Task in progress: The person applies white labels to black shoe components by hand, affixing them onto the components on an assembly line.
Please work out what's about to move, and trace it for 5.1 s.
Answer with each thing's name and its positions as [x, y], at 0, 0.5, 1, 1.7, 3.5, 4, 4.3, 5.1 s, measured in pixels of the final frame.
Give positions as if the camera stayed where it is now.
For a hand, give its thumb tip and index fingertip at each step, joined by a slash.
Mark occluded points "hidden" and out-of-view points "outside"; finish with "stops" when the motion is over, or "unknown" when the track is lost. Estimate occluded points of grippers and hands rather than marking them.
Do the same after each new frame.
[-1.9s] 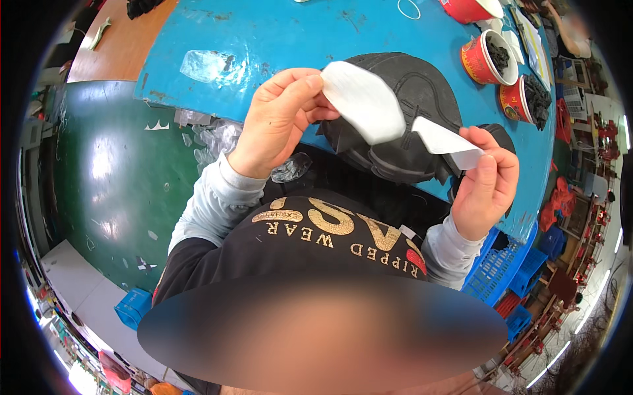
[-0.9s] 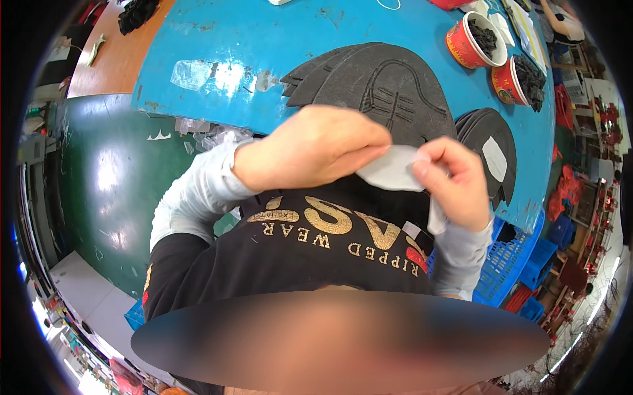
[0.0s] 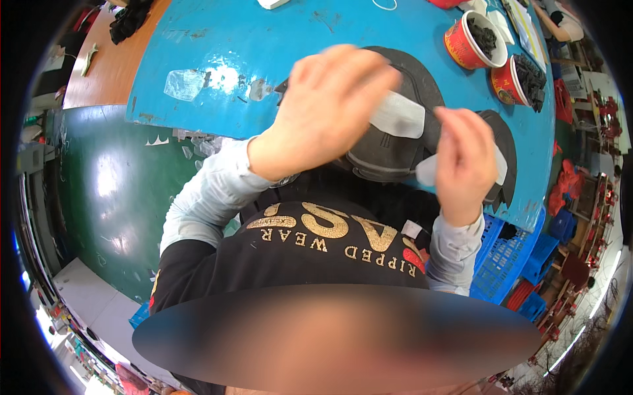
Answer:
white adhesive label: [396, 115] [393, 112] [404, 124] [496, 154] stops
white adhesive label: [426, 171] [419, 196] [436, 190] [442, 168] [408, 141] [418, 134] [415, 130] [415, 137]
black shoe upper: [394, 109] [393, 112] [410, 110] [490, 156] stops
left hand: [360, 99]/[390, 72] [365, 189]/[392, 127] [379, 186]/[403, 108] [432, 189]/[440, 160] [394, 149]/[402, 139] [395, 152]/[402, 135] [391, 145]/[401, 134] [336, 100]/[354, 81]
right hand: [430, 127]/[437, 109] [436, 156]/[435, 134] [457, 146]/[467, 144] [472, 121]/[462, 113] [414, 153]/[429, 146] [421, 151]/[434, 148] [415, 152]/[432, 148] [484, 140]/[498, 140]

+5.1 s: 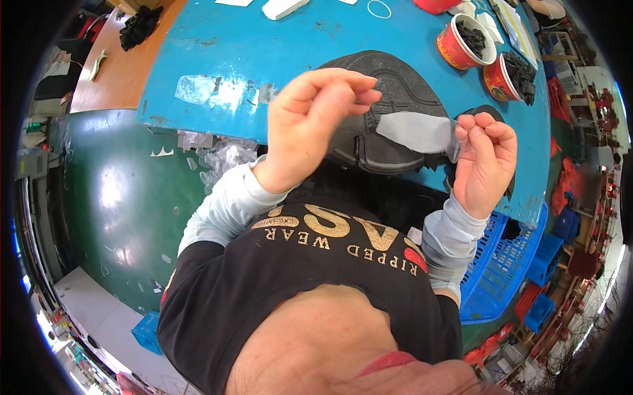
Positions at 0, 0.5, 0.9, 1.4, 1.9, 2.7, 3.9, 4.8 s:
white adhesive label: [415, 131] [384, 114] [408, 128] [407, 106] [404, 106] [489, 136] hidden [493, 151]
white adhesive label: hidden hidden hidden hidden hidden hidden [339, 13] [419, 109]
black shoe upper: [394, 109] [394, 109] [394, 109] [394, 109] [394, 109] [496, 126] [490, 152] [490, 152]
left hand: [342, 91]/[357, 77] [369, 107]/[366, 104] [393, 116]/[384, 68] [378, 107]/[395, 79] [382, 176]/[399, 118] [360, 165]/[367, 105] [299, 19]/[302, 8] [413, 140]/[420, 110]
right hand: [479, 129]/[492, 128] [515, 133]/[525, 129] [424, 131]/[429, 120] [423, 108]/[431, 110] [405, 131]/[409, 112] [530, 169]/[532, 164] [452, 139]/[457, 120] [426, 114]/[424, 115]

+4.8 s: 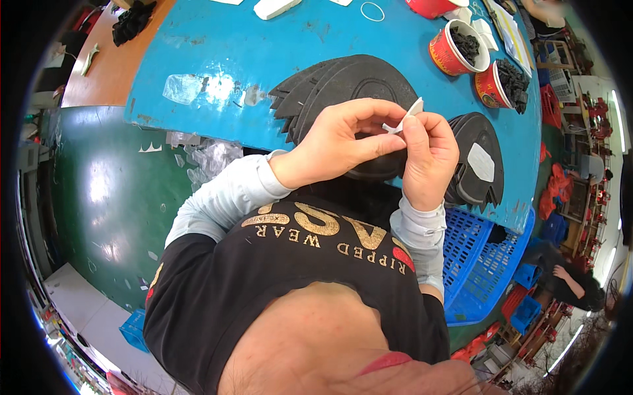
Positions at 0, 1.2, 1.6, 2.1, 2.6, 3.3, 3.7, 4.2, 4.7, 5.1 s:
white adhesive label: [405, 116] [394, 120] [401, 116] [385, 93] [399, 134] [378, 124] [392, 117] [394, 128] [463, 150] [480, 170]
white adhesive label: hidden hidden hidden hidden [431, 174] hidden hidden hidden [487, 212] [489, 197]
black shoe upper: [371, 99] [371, 99] [371, 99] [371, 99] [371, 99] [371, 99] [371, 99] [372, 109] [470, 141] [475, 163]
left hand: [398, 147]/[407, 117] [384, 115]/[391, 113] [387, 107]/[393, 106] [358, 84]/[366, 88] [385, 134]/[401, 92] [350, 112]/[342, 113] [364, 183]/[389, 119] [377, 186]/[402, 125] [359, 215]/[396, 156] [406, 212]/[440, 154]
right hand: [413, 120]/[411, 121] [410, 117]/[398, 121] [426, 113]/[417, 109] [491, 140]/[505, 136] [411, 131]/[406, 122] [402, 127]/[411, 121] [403, 146]/[396, 120] [413, 134]/[430, 124] [514, 177]/[517, 178] [524, 185]/[532, 166]

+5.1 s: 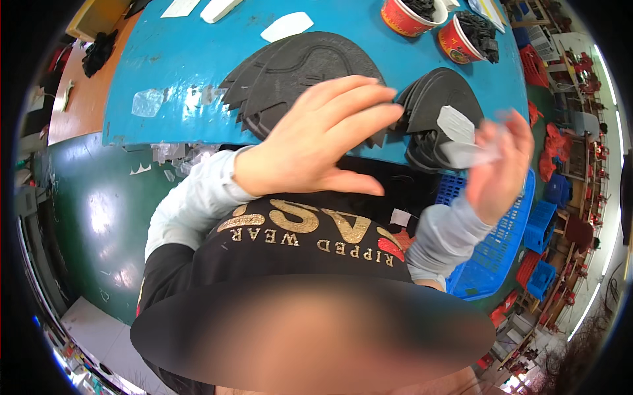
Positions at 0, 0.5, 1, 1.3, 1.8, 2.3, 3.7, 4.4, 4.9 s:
white adhesive label: [471, 153] [316, 100] [338, 92] [324, 113] [336, 107] [348, 92] [346, 98] [348, 97] [344, 93]
left hand: [374, 181]/[394, 109] [295, 96]/[285, 96] [319, 130]/[305, 104] [329, 126]/[324, 105] [324, 107]/[330, 102] [333, 108]/[337, 95] [328, 120]/[334, 100] [327, 106]/[332, 102] [326, 105]/[327, 102]
right hand: [507, 132]/[513, 111] [378, 88]/[380, 70] [362, 94]/[384, 76] [340, 104]/[354, 90] [352, 105]/[369, 91] [350, 105]/[368, 85] [349, 109]/[364, 94] [348, 113]/[370, 100] [345, 109]/[367, 99]

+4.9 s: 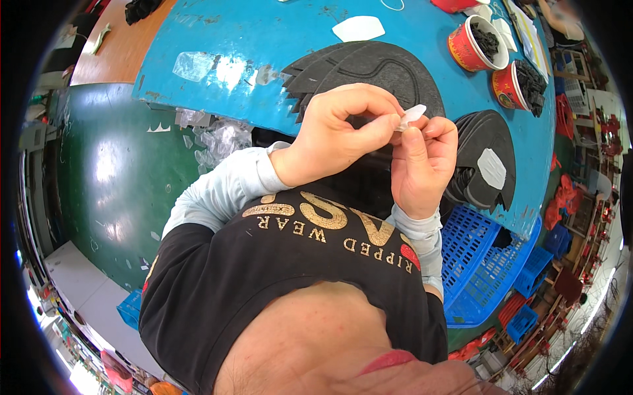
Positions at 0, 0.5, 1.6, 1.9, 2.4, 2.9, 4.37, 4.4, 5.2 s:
white adhesive label: [411, 116] [394, 118] [375, 142] [389, 100] [395, 102] [406, 111] [496, 166] stops
white adhesive label: [359, 29] [359, 29] [359, 29] [359, 29] [359, 29] [359, 29] [360, 29] [360, 30] [390, 117]
black shoe upper: [384, 89] [384, 89] [384, 89] [384, 89] [384, 89] [410, 100] [490, 162] stops
left hand: [392, 122]/[394, 120] [384, 106]/[384, 108] [357, 141]/[338, 137] [371, 91]/[364, 80] [357, 163]/[380, 94] [339, 149]/[339, 97] [344, 39]/[351, 31] [343, 39]/[349, 32] [352, 102]/[359, 105]
right hand: [408, 131]/[429, 126] [427, 143]/[455, 131] [411, 135]/[420, 137] [417, 101]/[426, 103] [388, 143]/[429, 100] [455, 127]/[473, 120] [497, 146]/[508, 130] [489, 147]/[499, 128] [440, 120]/[441, 105]

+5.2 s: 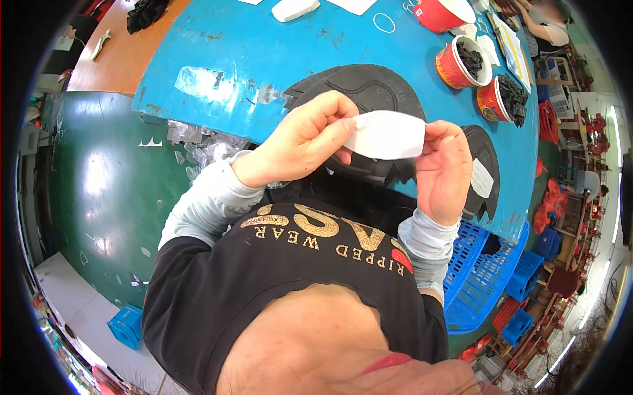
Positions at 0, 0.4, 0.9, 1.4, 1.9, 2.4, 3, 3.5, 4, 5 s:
white adhesive label: [385, 135] [382, 148] [405, 118] [417, 115] [420, 114] [412, 116] [397, 116] [393, 126] [369, 124] [369, 117]
left hand: [352, 122]/[357, 125] [370, 137]/[368, 133] [392, 161]/[398, 137] [384, 139]/[393, 130] [383, 133]/[395, 125] [386, 135]/[387, 129] [380, 129]/[382, 129] [373, 123]/[379, 126] [338, 103]/[352, 107] [333, 107]/[351, 87]
right hand: [429, 137]/[430, 123] [421, 141]/[431, 130] [413, 143]/[430, 135] [409, 141]/[418, 131] [401, 139]/[421, 130] [398, 142]/[418, 139] [398, 144]/[415, 141] [418, 142]/[421, 129] [478, 151]/[487, 147] [394, 123]/[402, 124]

